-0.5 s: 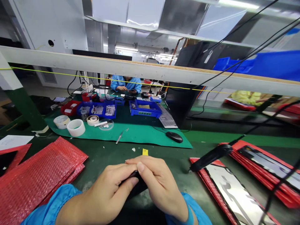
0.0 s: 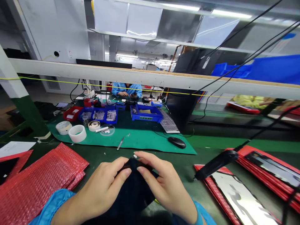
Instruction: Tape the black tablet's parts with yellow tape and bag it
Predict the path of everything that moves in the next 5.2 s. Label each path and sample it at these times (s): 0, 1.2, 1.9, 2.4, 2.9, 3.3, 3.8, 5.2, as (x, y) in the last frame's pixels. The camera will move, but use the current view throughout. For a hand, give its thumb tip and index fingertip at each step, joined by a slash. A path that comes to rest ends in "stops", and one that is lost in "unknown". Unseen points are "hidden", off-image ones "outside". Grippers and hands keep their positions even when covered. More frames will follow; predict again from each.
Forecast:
black tablet: (127, 199) (124, 204) (120, 201) (118, 204) (122, 204) (122, 203) (125, 206) (123, 204)
left hand: (129, 169)/(128, 177) (125, 178)/(131, 179) (122, 181)/(133, 175) (121, 185)/(124, 197) (122, 189)/(120, 202) (121, 190)/(123, 200) (122, 194)/(126, 201) (118, 190)/(133, 188)
right hand: (140, 167)/(134, 154) (135, 185)/(128, 162) (144, 199)/(132, 173) (137, 192)/(126, 176) (137, 191)/(127, 177) (138, 190)/(127, 177) (138, 191)/(126, 182) (144, 194)/(135, 182)

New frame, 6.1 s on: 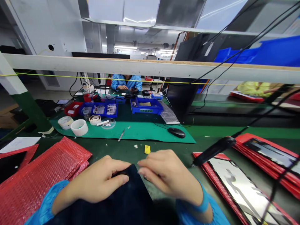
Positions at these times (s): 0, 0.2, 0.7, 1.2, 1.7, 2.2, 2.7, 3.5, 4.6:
black tablet: (115, 206) (100, 215) (104, 220) (107, 214) (108, 212) (106, 208) (107, 210) (107, 208) (105, 206)
small flat yellow piece of tape: (147, 149) (147, 149) (147, 148) (134, 161) (125, 167) (126, 166) (122, 168) (126, 168) (127, 168)
left hand: (129, 177)/(128, 184) (132, 176)/(130, 182) (127, 187)/(126, 193) (123, 186)/(123, 195) (121, 184)/(118, 194) (122, 179)/(126, 181) (122, 180)/(124, 183) (124, 178)/(127, 180) (122, 175)/(126, 176)
right hand: (140, 166)/(136, 163) (145, 148)/(144, 151) (145, 151)/(145, 146) (135, 165)/(132, 156) (129, 170)/(120, 172) (129, 171)/(122, 167) (127, 174)/(121, 167) (129, 173)/(123, 170) (128, 173)/(123, 170)

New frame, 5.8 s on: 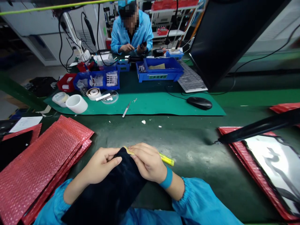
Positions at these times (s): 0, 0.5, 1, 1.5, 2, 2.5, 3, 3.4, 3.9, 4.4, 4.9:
black tablet: (107, 191) (109, 193) (109, 197) (111, 195) (108, 191) (108, 190) (111, 194) (112, 198) (108, 193) (115, 183) (118, 174)
small flat yellow piece of tape: (129, 151) (130, 155) (123, 160) (131, 153) (132, 154) (130, 154) (128, 155) (126, 159) (130, 154) (151, 127) (152, 127)
left hand: (124, 158)/(127, 160) (126, 162)/(126, 167) (127, 164)/(119, 172) (128, 163)/(123, 171) (122, 158)/(128, 154) (121, 155)/(120, 160) (127, 163)/(119, 171) (129, 167)/(117, 173) (123, 161)/(122, 167) (113, 151)/(110, 158) (111, 144)/(113, 138)
right hand: (134, 155)/(127, 153) (133, 159)/(125, 153) (127, 162)/(119, 156) (136, 155)/(127, 153) (133, 158)/(126, 154) (133, 156)/(125, 150) (131, 158)/(123, 153) (130, 161)/(122, 159) (132, 158)/(123, 154) (147, 133)/(146, 124) (134, 145)/(131, 146)

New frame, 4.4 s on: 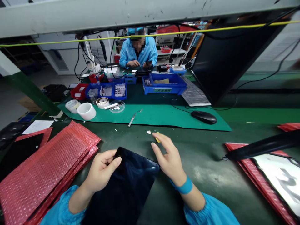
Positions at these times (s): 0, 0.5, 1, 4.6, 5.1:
black tablet: (122, 191) (124, 182) (119, 183) hidden (119, 173)
left hand: (121, 157)/(118, 165) (119, 151)/(120, 145) (120, 139)/(119, 147) unknown
right hand: (154, 142)/(153, 133) (141, 153)/(137, 155) (134, 151)/(136, 150) unknown

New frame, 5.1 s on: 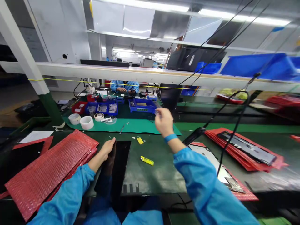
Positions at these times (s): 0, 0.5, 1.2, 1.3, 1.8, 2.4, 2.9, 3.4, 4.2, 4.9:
black tablet: (114, 167) (117, 173) (119, 167) (119, 166) (121, 163) stops
left hand: (117, 139)/(116, 139) (118, 141)/(118, 141) (113, 148)/(120, 141) (113, 150)/(120, 142) (112, 153)/(121, 144) (111, 152)/(119, 144) (114, 151)/(122, 144) (113, 153)/(123, 145) (121, 145)/(123, 145) (120, 145)/(124, 145)
right hand: (153, 111)/(155, 108) (126, 142)/(125, 140) (127, 145)/(125, 151) (127, 145)/(126, 152) (128, 147)/(126, 152) (128, 145)/(125, 151) (128, 146)/(127, 152) (128, 146)/(127, 153) (124, 149)/(120, 143) (123, 152)/(119, 144)

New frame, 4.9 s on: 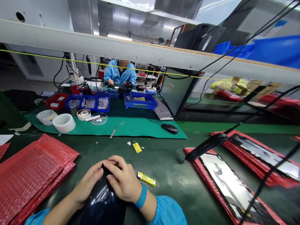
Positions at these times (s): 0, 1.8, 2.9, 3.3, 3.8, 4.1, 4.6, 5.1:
black tablet: (104, 201) (103, 211) (104, 211) (108, 208) (106, 210) (105, 209) (105, 208) (109, 208)
small flat yellow piece of tape: (137, 148) (137, 148) (137, 148) (137, 146) (136, 147) (132, 146) (130, 151) (127, 158)
left hand: (105, 166)/(112, 163) (94, 196)/(116, 170) (98, 188)/(114, 168) (100, 185)/(113, 169) (100, 184)/(113, 168) (101, 185)/(114, 168) (101, 185)/(115, 169) (104, 189)/(118, 175)
right hand: (110, 176)/(104, 163) (112, 182)/(106, 172) (111, 180)/(106, 170) (137, 146)/(138, 139) (134, 147)/(137, 143) (133, 145)/(132, 141) (129, 153)/(128, 146) (122, 164)/(124, 152)

